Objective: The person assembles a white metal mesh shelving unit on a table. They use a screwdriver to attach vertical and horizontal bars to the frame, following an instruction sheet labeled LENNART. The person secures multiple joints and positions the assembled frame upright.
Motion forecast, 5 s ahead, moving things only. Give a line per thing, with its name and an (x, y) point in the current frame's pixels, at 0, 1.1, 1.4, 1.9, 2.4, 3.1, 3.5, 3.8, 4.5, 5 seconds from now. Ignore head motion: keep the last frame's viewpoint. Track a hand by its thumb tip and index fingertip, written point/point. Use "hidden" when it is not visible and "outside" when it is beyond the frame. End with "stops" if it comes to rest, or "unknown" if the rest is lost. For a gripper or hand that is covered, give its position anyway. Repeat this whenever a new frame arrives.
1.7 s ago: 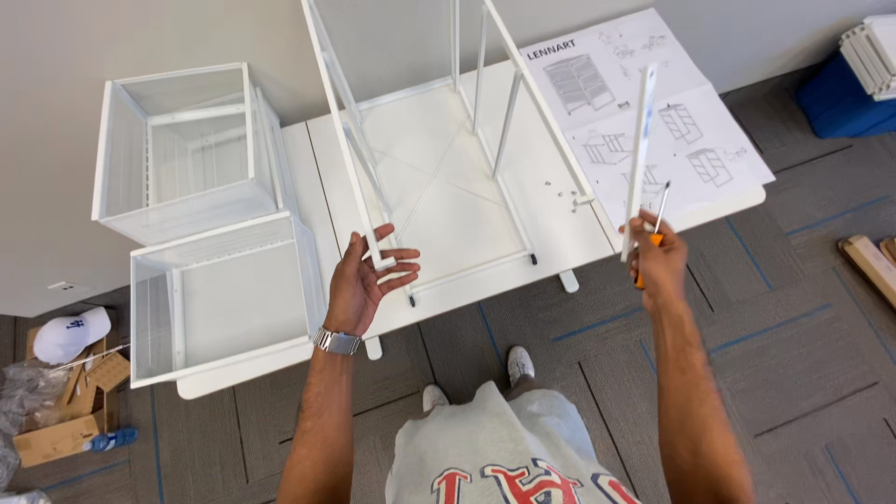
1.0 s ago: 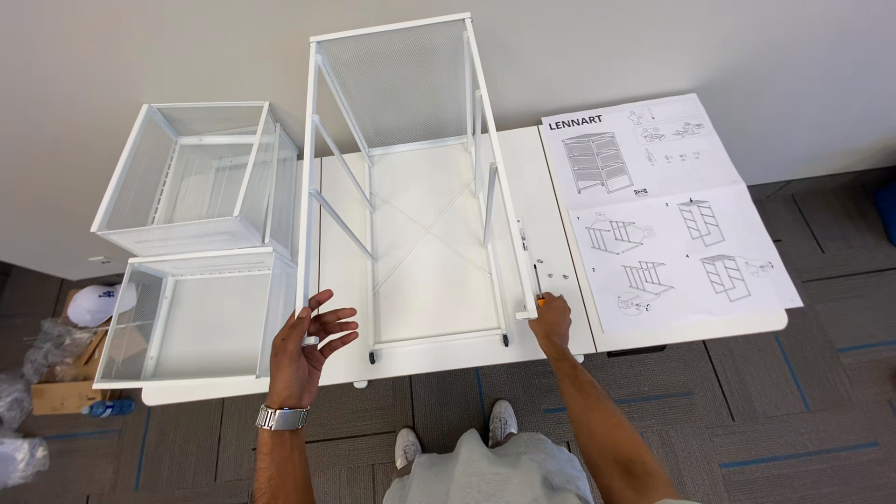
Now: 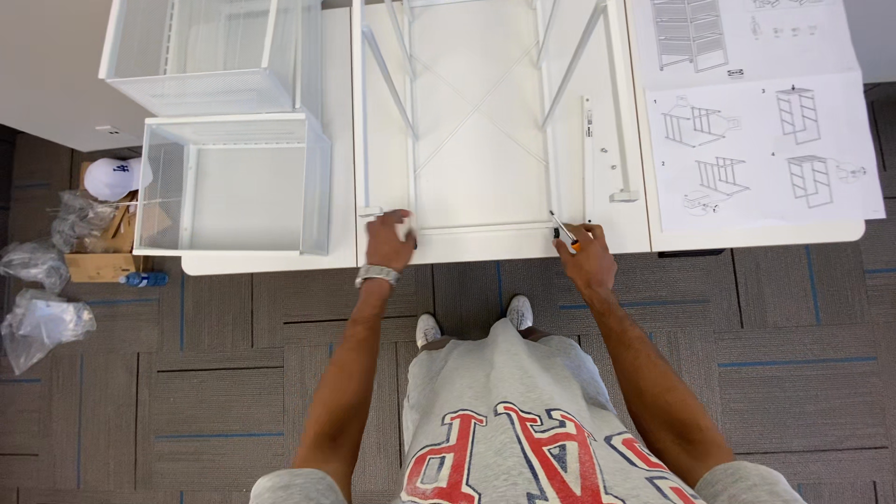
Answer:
white metal shelving frame: (483, 98) (489, 97) (489, 97) (485, 106) (484, 109) (478, 109) (479, 110) (477, 108) (485, 117) (482, 120)
orange-handled screwdriver: (567, 235) (565, 230) (565, 231) (522, 232) (494, 232) (511, 234) (532, 235) (530, 236) (556, 243) (556, 246)
left hand: (407, 228)/(405, 211) (465, 237)/(469, 230) (469, 237)/(468, 227) (423, 209)/(411, 215) (420, 221)/(409, 212) (416, 221)/(404, 213) (413, 217)/(404, 212) (413, 215)/(404, 211) (431, 224)/(413, 220) (532, 245)/(532, 228)
right hand: (556, 238)/(560, 227) (554, 237)/(564, 239) (555, 240)/(564, 239) (520, 232)/(521, 217) (498, 235)/(498, 229) (514, 239)/(515, 218) (529, 239)/(529, 230) (529, 239)/(527, 231) (542, 248)/(559, 218) (544, 245)/(560, 250)

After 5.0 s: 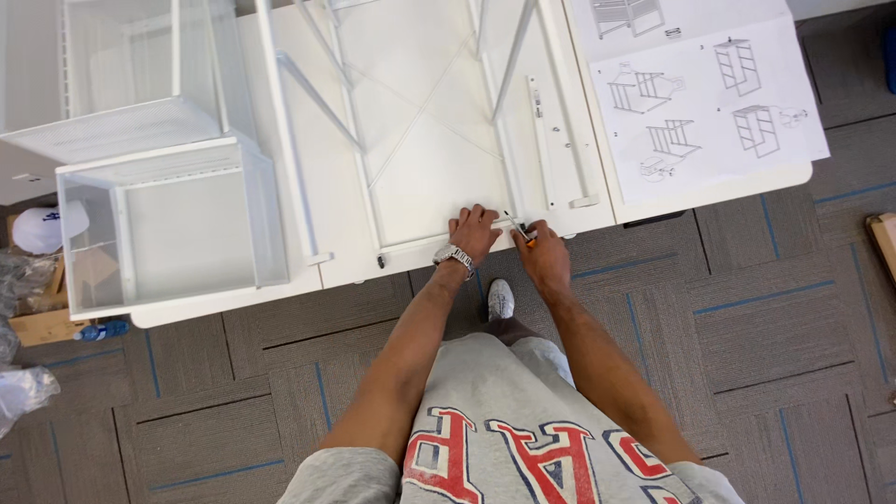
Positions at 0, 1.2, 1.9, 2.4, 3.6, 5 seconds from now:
orange-handled screwdriver: (524, 231) (520, 238) (525, 237) (527, 273) (619, 166) (408, 246)
left hand: (499, 233)/(497, 215) (501, 229)/(495, 225) (503, 230)/(496, 226) (501, 227)/(495, 223) (499, 223)/(493, 212) (393, 259)/(386, 270)
right hand: (511, 232)/(528, 234) (518, 238)/(530, 238) (519, 239)/(531, 239) (521, 275)/(534, 270) (602, 162)/(604, 166) (409, 249)/(418, 242)

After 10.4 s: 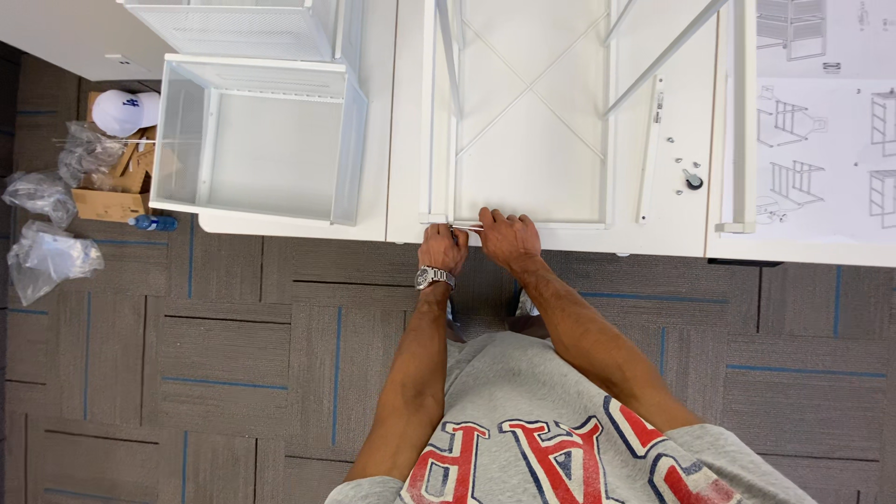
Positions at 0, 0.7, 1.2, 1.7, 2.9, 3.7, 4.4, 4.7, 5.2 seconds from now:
white metal shelving frame: (546, 98) (545, 98) (548, 97) (548, 96) (545, 96) (556, 76) (544, 63) (539, 64) (534, 72)
orange-handled screwdriver: (473, 228) (472, 230) (474, 229) (474, 226) (470, 223) (513, 212) (704, 162) (697, 161) (616, 192)
black caster wheel: (454, 237) (452, 240) (456, 237) hidden hidden (488, 235) (692, 167) stops
left hand: (458, 230)/(451, 235) (456, 232)/(451, 239) (456, 231)/(451, 237) (455, 230)/(451, 236) (450, 236)/(444, 245) (498, 234)/(489, 222) (585, 195)/(582, 179) (504, 187)/(510, 175) (545, 225)/(543, 208)
right hand: (485, 227)/(490, 223) (483, 227)/(490, 224) (481, 228)/(490, 224) (482, 225)/(490, 221) (478, 225)/(489, 219) (501, 212)/(505, 209) (685, 169)/(685, 167) (691, 168)/(691, 164) (605, 206)/(612, 210)

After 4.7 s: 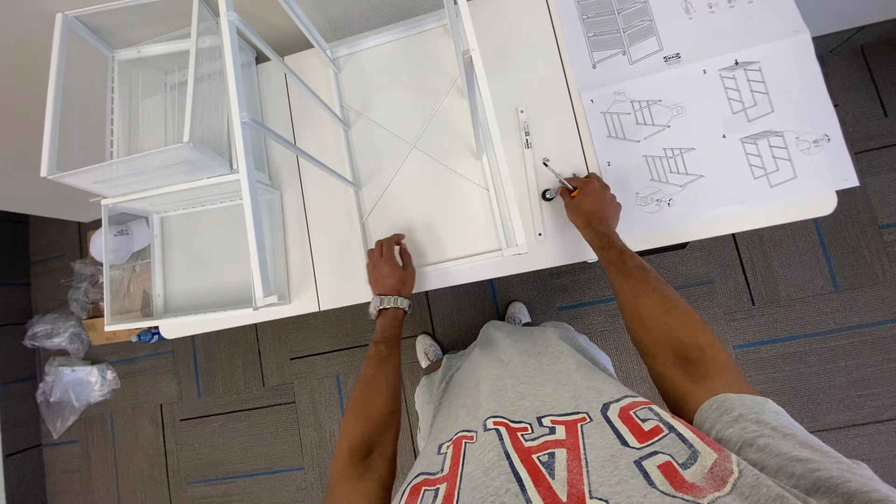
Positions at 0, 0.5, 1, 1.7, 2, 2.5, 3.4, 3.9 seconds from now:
white metal shelving frame: (399, 140) (401, 146) (398, 142) (402, 146) (403, 148) (398, 149) (380, 135) (362, 156)
orange-handled screwdriver: (564, 182) (498, 228) (507, 250) (510, 249) (511, 251) (507, 254) (509, 249) (532, 200)
left hand: (403, 247)/(404, 236) (458, 268)/(454, 254) (456, 267)/(456, 258) (449, 273)/(456, 258) (445, 276)/(456, 258) (444, 276)/(452, 262) (183, 200)/(242, 176) (233, 180)/(260, 163)
right hand: (560, 190)/(562, 185) (490, 244)/(503, 244) (486, 258)/(497, 250) (489, 256)/(498, 254) (489, 257)/(496, 256) (488, 262)/(497, 259) (490, 261)/(498, 251) (543, 166)/(501, 182)

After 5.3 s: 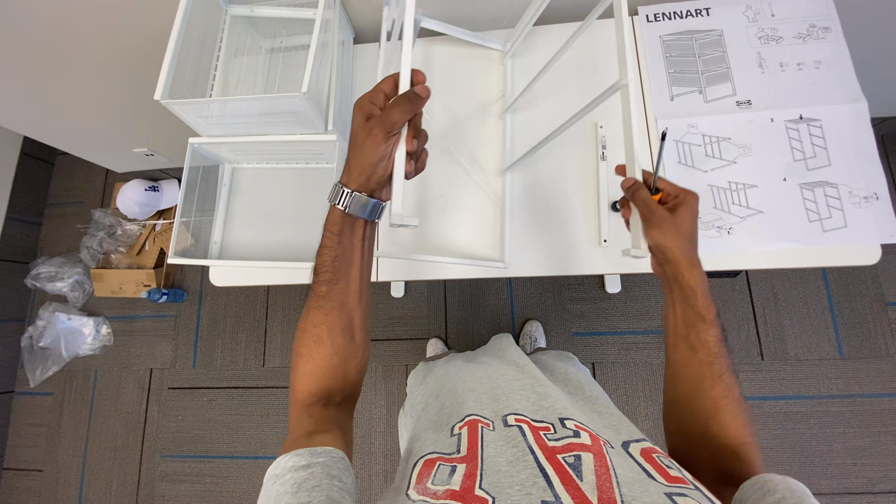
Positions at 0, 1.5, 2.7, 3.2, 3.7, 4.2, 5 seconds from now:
white metal shelving frame: (497, 119) (485, 102) (515, 87) (495, 96) (481, 100) (493, 97) (480, 106)
orange-handled screwdriver: (655, 182) (595, 209) (667, 157) (674, 136) (651, 134) (666, 133) (419, 188)
left hand: (428, 89)/(424, 90) (625, 90)/(613, 94) (636, 112)/(616, 114) (342, 212)/(325, 190) (401, 208)/(415, 205) (417, 217)/(434, 214) (426, 222)/(438, 223)
right hand: (625, 181)/(620, 195) (572, 206)/(583, 209) (653, 149)/(642, 149) (641, 132)/(643, 125) (627, 129)/(620, 146) (641, 128)/(651, 137) (387, 178)/(395, 196)

